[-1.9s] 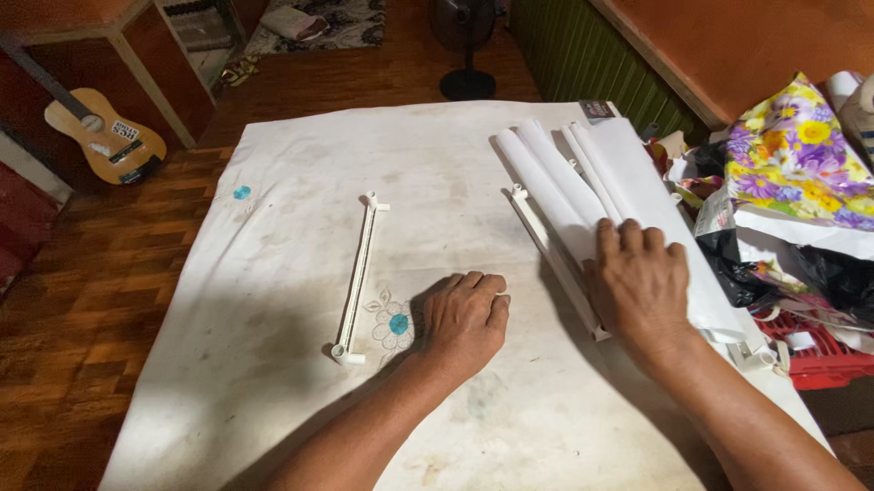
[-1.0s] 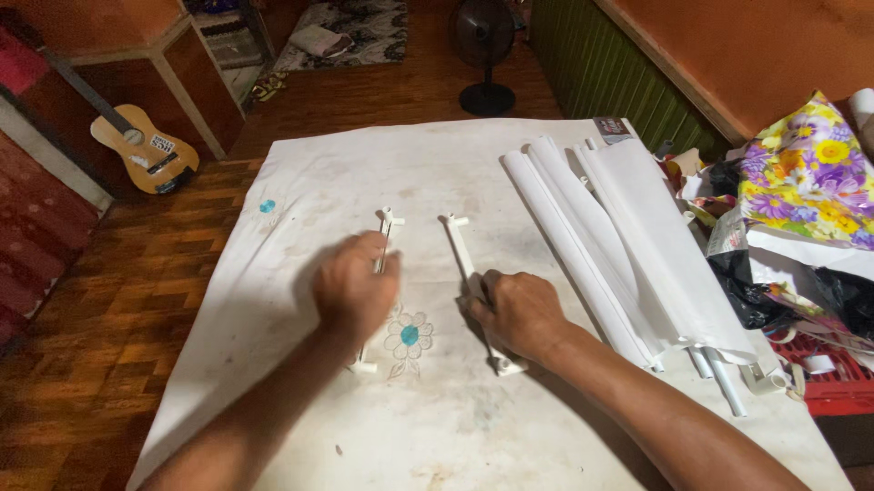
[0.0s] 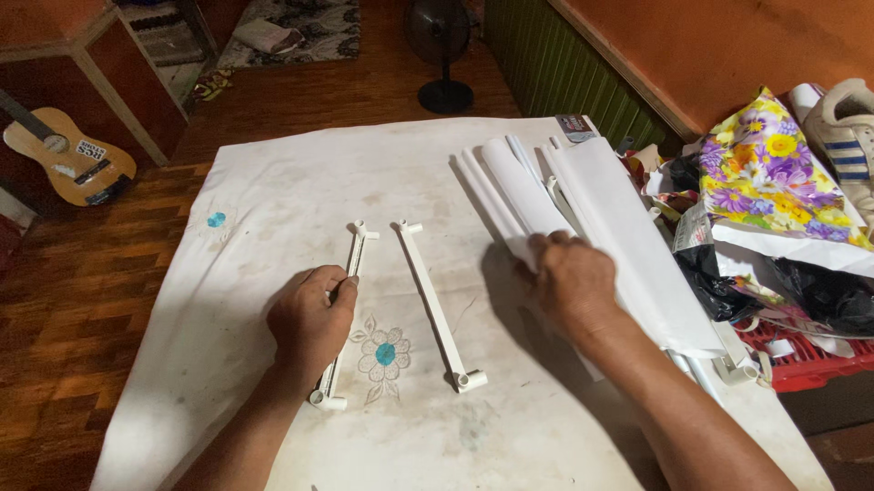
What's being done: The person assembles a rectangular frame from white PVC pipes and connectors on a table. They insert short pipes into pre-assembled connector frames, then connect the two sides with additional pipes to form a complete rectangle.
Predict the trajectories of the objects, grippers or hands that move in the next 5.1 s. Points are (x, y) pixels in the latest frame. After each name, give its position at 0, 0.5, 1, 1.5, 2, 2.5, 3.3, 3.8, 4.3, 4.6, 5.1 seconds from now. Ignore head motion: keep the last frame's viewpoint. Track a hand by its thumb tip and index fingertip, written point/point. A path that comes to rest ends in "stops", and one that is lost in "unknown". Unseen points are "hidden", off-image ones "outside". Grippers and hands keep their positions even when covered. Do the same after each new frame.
cream plastic connector bar: hidden hidden (586, 240) (586, 240) (589, 242) (585, 225) (566, 227) (563, 226) (569, 213) (494, 264) (471, 300)
rolled white fabric sheet: (546, 245) (531, 269) (532, 262) (532, 262) (532, 262) (532, 262) (532, 262) (532, 262) (532, 262) (532, 262) (503, 255)
folded white fabric sheet: (634, 245) (620, 248) (629, 227) (640, 234) (641, 237) (641, 237) (641, 237) (629, 233) (619, 242) stops
right hand: (518, 269)/(544, 256) (538, 263)/(551, 260) (616, 244)/(620, 227) (586, 257)/(610, 253) (582, 258)/(619, 246) (586, 243)/(607, 255) (566, 253)/(596, 257) (567, 243)/(586, 231) (570, 228)/(579, 234) (499, 281)/(505, 277) (488, 285)/(503, 289)

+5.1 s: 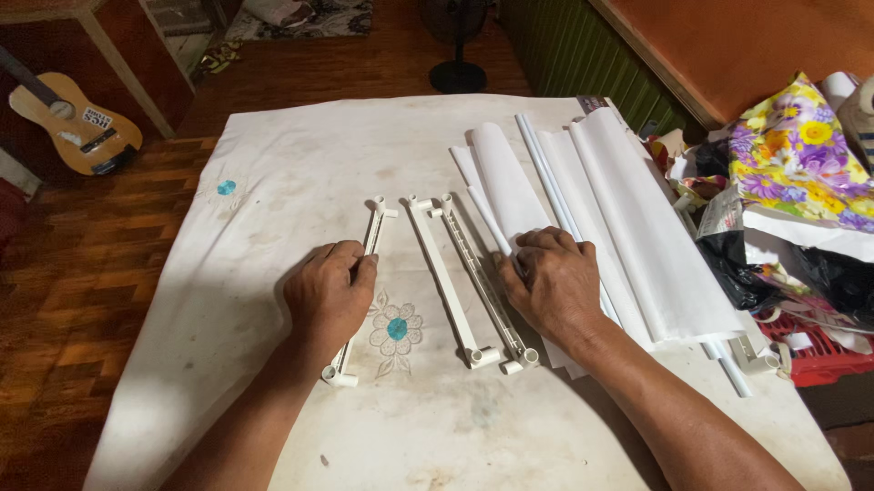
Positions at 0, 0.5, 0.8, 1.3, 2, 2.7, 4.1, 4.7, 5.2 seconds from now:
folded white fabric sheet: (639, 228) (639, 228) (641, 228) (642, 233) (631, 230) (555, 235) (591, 245) stops
right hand: (505, 265)/(519, 271) (569, 227)/(592, 233) (561, 239)/(584, 251) (579, 225)/(599, 243) (643, 229)/(681, 224) (559, 240)/(578, 250) (653, 232)/(675, 233) (638, 232)/(668, 236) (624, 228)/(651, 235)

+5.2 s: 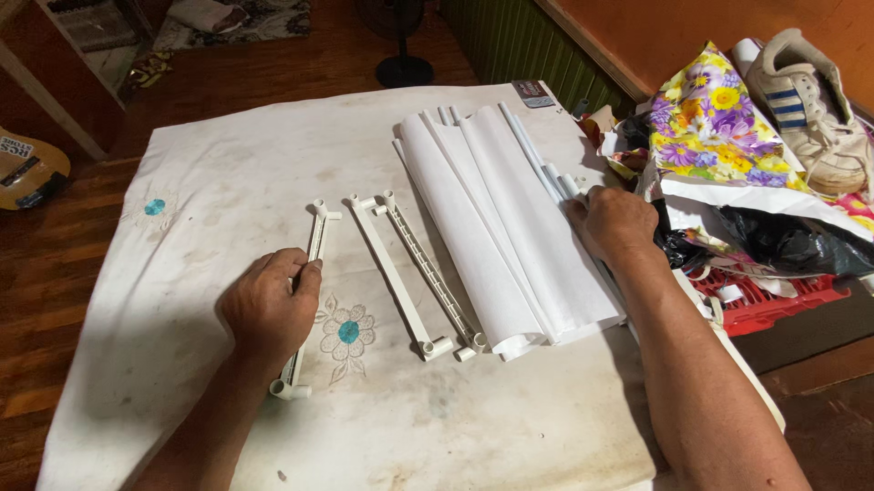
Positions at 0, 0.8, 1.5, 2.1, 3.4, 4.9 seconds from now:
cream plastic connector bar: (642, 259) (635, 253) (633, 253) (635, 255) (367, 294) (361, 313)
short white pipe: hidden hidden (576, 215) (600, 203) (360, 213) (338, 269)
short white pipe: hidden hidden hidden hidden (376, 230) (386, 284)
right hand: (566, 206)/(593, 210) (586, 216)/(598, 216) (572, 214)/(594, 215) (583, 210)/(606, 203) (343, 217)/(352, 227) (543, 218)/(571, 217)

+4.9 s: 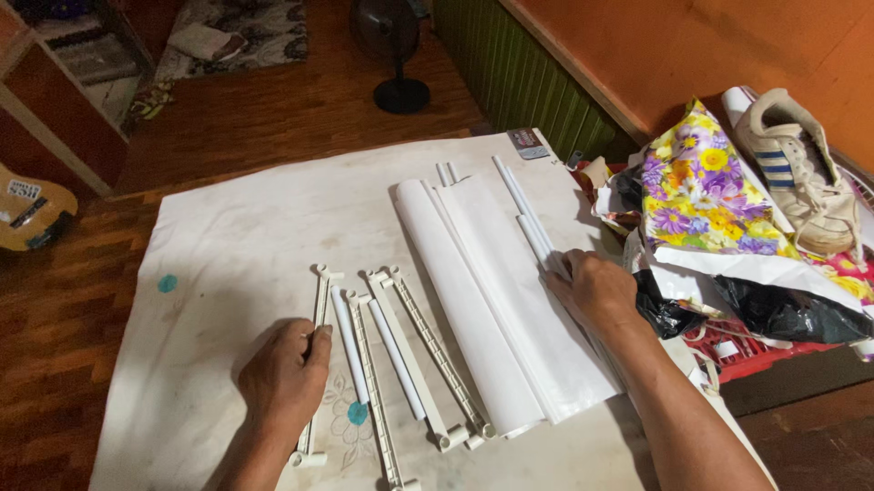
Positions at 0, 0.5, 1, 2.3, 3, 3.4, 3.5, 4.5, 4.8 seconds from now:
folded white fabric sheet: (526, 300) (526, 300) (526, 300) (526, 300) (526, 300) (526, 300) (526, 300) (589, 269) (592, 268)
short white pipe: (549, 263) (557, 263) (569, 249) (418, 347) stops
bunch of long white pipes: (563, 273) (563, 273) (563, 273) (571, 266) (575, 265) (576, 251) (547, 255) (545, 267) (559, 264)
right hand: (546, 275)/(573, 273) (557, 277)/(581, 273) (564, 266)/(587, 270) (561, 268)/(582, 265) (569, 268)/(589, 272) (567, 256)/(582, 256) (532, 271)/(552, 267) (530, 282)/(559, 277) (544, 267)/(570, 273)

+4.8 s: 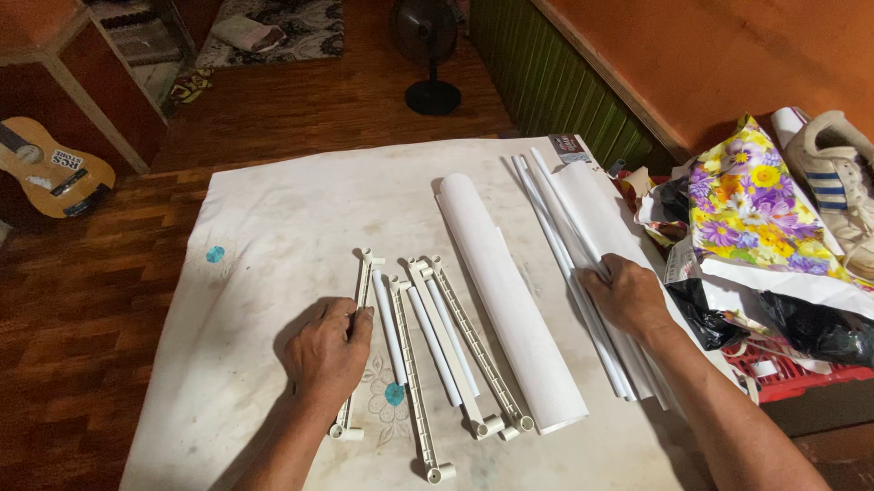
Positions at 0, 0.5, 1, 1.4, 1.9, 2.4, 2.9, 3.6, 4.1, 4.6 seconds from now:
rolled white fabric sheet: (509, 300) (509, 300) (509, 300) (509, 300) (509, 300) (509, 300) (509, 300) (509, 300) (503, 293) (600, 284)
bunch of long white pipes: (594, 270) (576, 272) (572, 270) (615, 252) (582, 264) (574, 271) (575, 274) (579, 262) (490, 285) (571, 271)
right hand: (579, 272)/(605, 280) (560, 283)/(582, 279) (562, 284)/(579, 264) (612, 265)/(622, 253) (566, 267)/(589, 277) (561, 279)/(584, 279) (556, 275)/(576, 276) (565, 261)/(584, 251) (463, 284)/(470, 282) (557, 273)/(574, 262)

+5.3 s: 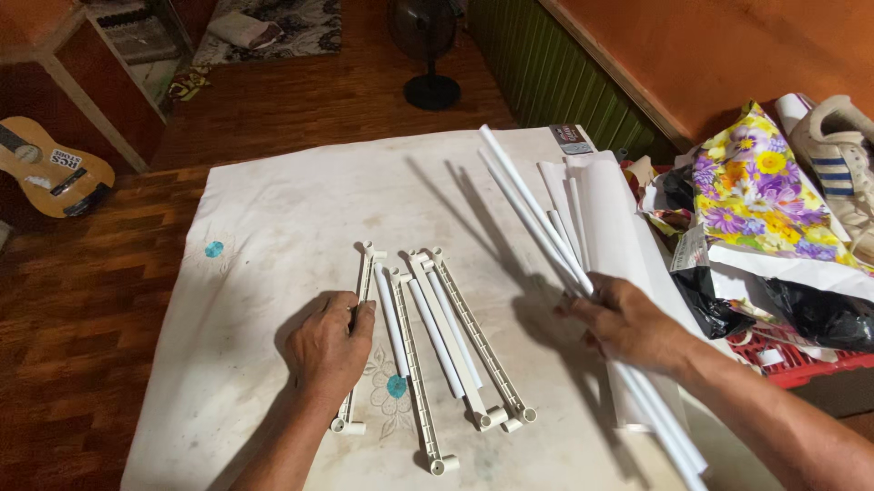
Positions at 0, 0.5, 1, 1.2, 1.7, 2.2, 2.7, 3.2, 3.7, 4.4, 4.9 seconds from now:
short white pipe: (564, 239) (564, 239) (564, 239) (564, 239) (564, 239) (564, 239) (564, 239) (564, 239) (564, 239) (488, 263) (430, 328)
bunch of long white pipes: (587, 293) (601, 330) (619, 287) (610, 292) (596, 290) (596, 292) (588, 295) (583, 295) (570, 291) stops
right hand: (569, 305)/(566, 309) (586, 347)/(586, 331) (604, 286)/(621, 272) (594, 297)/(610, 273) (577, 282)/(600, 264) (592, 261)/(610, 267) (588, 262)/(605, 269) (578, 254)/(595, 262) (542, 277)/(558, 265) (517, 278)/(534, 274) (454, 327)/(468, 303)

